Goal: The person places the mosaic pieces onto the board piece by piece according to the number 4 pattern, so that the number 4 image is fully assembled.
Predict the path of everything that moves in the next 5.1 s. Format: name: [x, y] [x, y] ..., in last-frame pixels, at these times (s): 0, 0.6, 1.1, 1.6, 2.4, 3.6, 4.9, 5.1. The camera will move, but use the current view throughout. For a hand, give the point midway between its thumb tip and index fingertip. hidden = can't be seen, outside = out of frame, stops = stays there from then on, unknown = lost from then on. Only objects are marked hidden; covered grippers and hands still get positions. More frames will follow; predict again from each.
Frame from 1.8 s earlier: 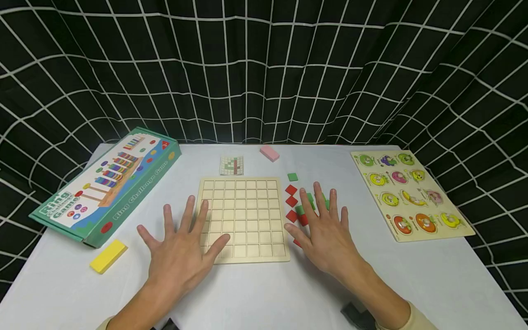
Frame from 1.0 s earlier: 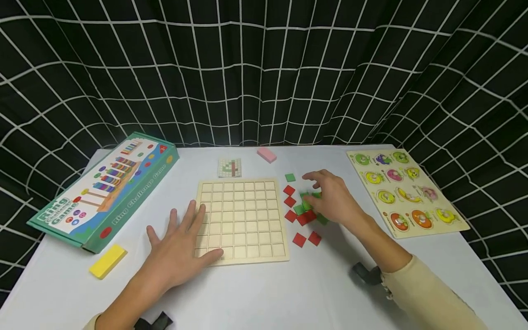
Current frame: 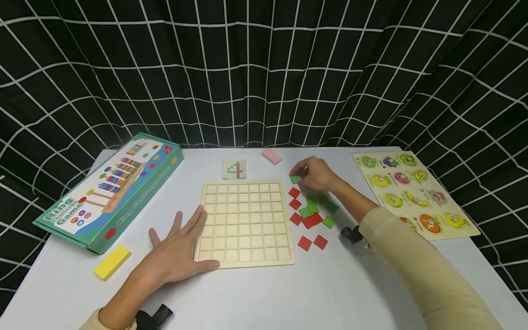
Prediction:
green square mosaic tile: [295, 180] [293, 178] [285, 176] [278, 178] [270, 182] [256, 185] stops
right hand: [300, 179] [299, 178] [292, 177] [284, 179] [276, 183] [262, 185] [260, 188] [259, 188]

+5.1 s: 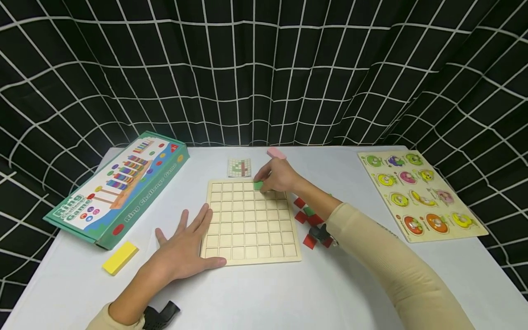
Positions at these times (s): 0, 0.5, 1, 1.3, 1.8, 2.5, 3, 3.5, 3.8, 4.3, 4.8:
green square mosaic tile: [316, 198] [316, 198] [316, 198] [316, 198] [316, 198] [316, 198] [314, 197] [312, 192] [306, 190] [297, 189] [284, 189]
right hand: [264, 187] [266, 183] [281, 182] [298, 186] [318, 193] [322, 197] [321, 196] [317, 191] [312, 190] [303, 188] [290, 188]

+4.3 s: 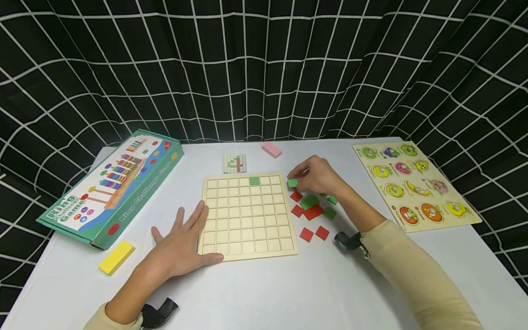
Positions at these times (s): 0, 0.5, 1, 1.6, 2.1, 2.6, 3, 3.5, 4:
green square mosaic tile: [292, 183] [279, 184] [268, 184] [257, 187] [248, 189] stops
right hand: [299, 183] [285, 183] [274, 185] [264, 187] [255, 189] stops

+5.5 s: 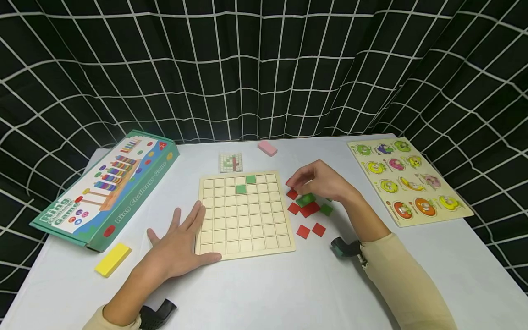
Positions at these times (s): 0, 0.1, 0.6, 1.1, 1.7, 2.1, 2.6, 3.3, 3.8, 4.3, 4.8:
bright green square mosaic tile: [309, 198] [309, 198] [309, 198] [309, 198] [309, 196] [308, 193] [306, 192] [294, 188] [282, 187] [271, 188] [255, 191]
right hand: [299, 188] [303, 189] [313, 196] [314, 198] [314, 197] [313, 194] [309, 192] [298, 188] [288, 187] [275, 189] [261, 191]

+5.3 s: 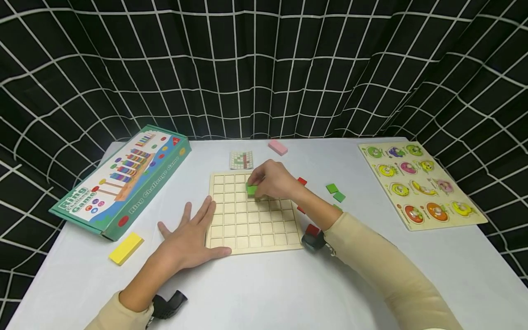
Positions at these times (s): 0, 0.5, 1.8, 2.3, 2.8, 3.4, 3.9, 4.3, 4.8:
bright green square mosaic tile: [252, 191] [243, 195] stops
right hand: [260, 191] [251, 196] [247, 196] [253, 189] [273, 185] [301, 182] [316, 182] [328, 182] [334, 186]

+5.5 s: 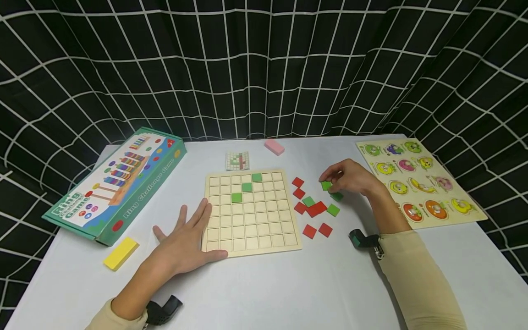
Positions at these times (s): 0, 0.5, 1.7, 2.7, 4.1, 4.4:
bright green square mosaic tile: [327, 185] [325, 184] [308, 186] [264, 195] [225, 207] [223, 209]
right hand: [329, 186] [330, 185] [313, 185] [270, 196] [232, 209] [232, 209]

